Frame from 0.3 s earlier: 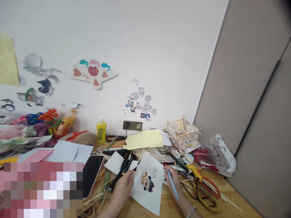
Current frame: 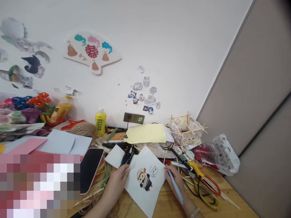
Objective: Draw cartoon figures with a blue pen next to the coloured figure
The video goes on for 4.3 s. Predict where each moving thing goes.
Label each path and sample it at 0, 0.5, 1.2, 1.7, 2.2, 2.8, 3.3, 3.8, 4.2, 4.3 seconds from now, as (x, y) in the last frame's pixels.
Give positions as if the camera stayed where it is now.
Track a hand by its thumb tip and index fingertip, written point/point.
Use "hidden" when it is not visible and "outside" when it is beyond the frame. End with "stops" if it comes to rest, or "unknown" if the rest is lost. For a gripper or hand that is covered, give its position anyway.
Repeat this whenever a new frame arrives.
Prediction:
light blue pen: (176, 187) (174, 190) (168, 189) (167, 193) (168, 188) (166, 189) (166, 190) (167, 192) (169, 185) (171, 184)
white sheet with cartoon figures: (145, 180) (147, 184) (147, 186) (146, 185) (144, 185) (145, 186) (144, 186) (145, 187) (145, 192) (146, 193)
left hand: (129, 169)/(131, 169) (133, 172)/(135, 172) (133, 177)/(135, 172) (132, 178)/(135, 172) (130, 177)/(133, 173) (130, 179)/(135, 173) (130, 178)/(134, 173) (131, 179)/(135, 173) (131, 177)/(135, 172) (131, 177)/(135, 172)
right hand: (165, 170)/(163, 170) (163, 171)/(161, 171) (163, 173)/(156, 172) (161, 175)/(156, 175) (163, 175)/(158, 174) (162, 174)/(157, 176) (161, 175)/(157, 177) (162, 174)/(157, 176) (165, 169)/(161, 169) (165, 168)/(162, 167)

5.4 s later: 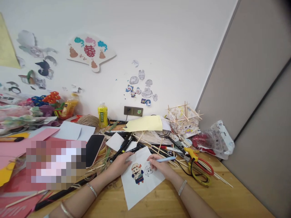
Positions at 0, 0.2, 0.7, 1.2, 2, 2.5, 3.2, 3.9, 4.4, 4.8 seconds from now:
light blue pen: (165, 160) (167, 159) (165, 159) (162, 161) (159, 163) (161, 163) (162, 163) (159, 161) (156, 166) (155, 167)
white sheet with cartoon figures: (140, 176) (138, 174) (139, 177) (141, 180) (137, 183) (137, 184) (134, 179) (135, 185) stops
left hand: (130, 161)/(134, 155) (129, 160)/(134, 155) (130, 161)/(134, 157) (131, 161)/(132, 159) (133, 160)/(132, 161) (133, 165)/(134, 159) (128, 162)/(133, 159) (137, 169)/(137, 161) stops
right hand: (149, 160)/(148, 162) (152, 157)/(152, 157) (149, 161)/(153, 163) (147, 163)/(152, 166) (143, 165)/(146, 167) (144, 163)/(146, 165) (148, 159)/(149, 162) (146, 161)/(150, 169) (144, 168)/(150, 173) (144, 168)/(150, 174)

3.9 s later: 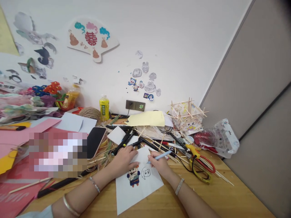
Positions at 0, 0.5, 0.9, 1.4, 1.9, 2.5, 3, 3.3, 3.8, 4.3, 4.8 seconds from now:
light blue pen: (160, 156) (157, 161) (157, 162) (158, 160) (158, 160) (158, 159) (161, 157) (162, 158) (160, 155) (157, 159) (157, 158)
white sheet with cartoon figures: (137, 179) (136, 178) (136, 178) (136, 178) (136, 178) (136, 178) (136, 178) (136, 178) (135, 175) stops
left hand: (138, 163)/(138, 155) (138, 164)/(137, 156) (137, 164)/(137, 156) (138, 163)/(137, 157) (138, 163)/(137, 157) (137, 164)/(137, 157) (136, 163)/(136, 157) (132, 160)/(133, 156) (134, 162)/(141, 159) stops
right hand: (148, 156)/(151, 163) (146, 162)/(151, 167) (145, 163)/(151, 168) (148, 160)/(154, 165) (148, 161)/(153, 166) (148, 160)/(154, 164) (150, 156)/(153, 163) (150, 153)/(149, 153) (148, 155)/(152, 161) (148, 158)/(152, 165) (149, 159)/(153, 164)

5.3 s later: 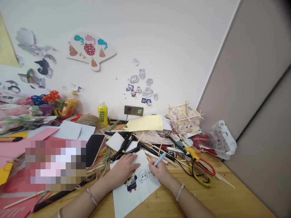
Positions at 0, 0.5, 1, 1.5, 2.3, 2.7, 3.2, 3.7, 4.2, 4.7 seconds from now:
right hand: (149, 165)/(152, 169) (147, 165)/(147, 166) (147, 167)/(153, 172) stops

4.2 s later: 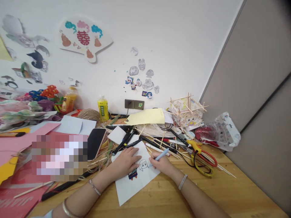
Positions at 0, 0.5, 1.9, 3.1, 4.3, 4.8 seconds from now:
left hand: (138, 164)/(141, 158) (138, 164)/(141, 159) (142, 171)/(147, 162) (140, 167)/(147, 163) stops

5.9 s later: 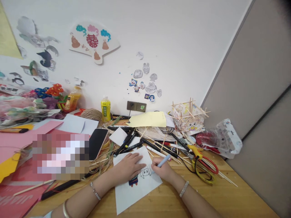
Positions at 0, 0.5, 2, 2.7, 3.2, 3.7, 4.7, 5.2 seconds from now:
white sheet with cartoon figures: (136, 179) (136, 179) (138, 179) (138, 180) (135, 178) (136, 184) stops
left hand: (141, 170)/(147, 166) (140, 170)/(145, 164) (133, 163)/(139, 159) (138, 166)/(140, 159) (134, 166)/(140, 160) (142, 171)/(144, 164) stops
right hand: (153, 166)/(157, 168) (152, 162)/(156, 166) (158, 150)/(157, 151) (153, 154)/(153, 155) (151, 157)/(151, 158) (149, 159)/(149, 164) (149, 163)/(155, 168) (150, 164)/(156, 168)

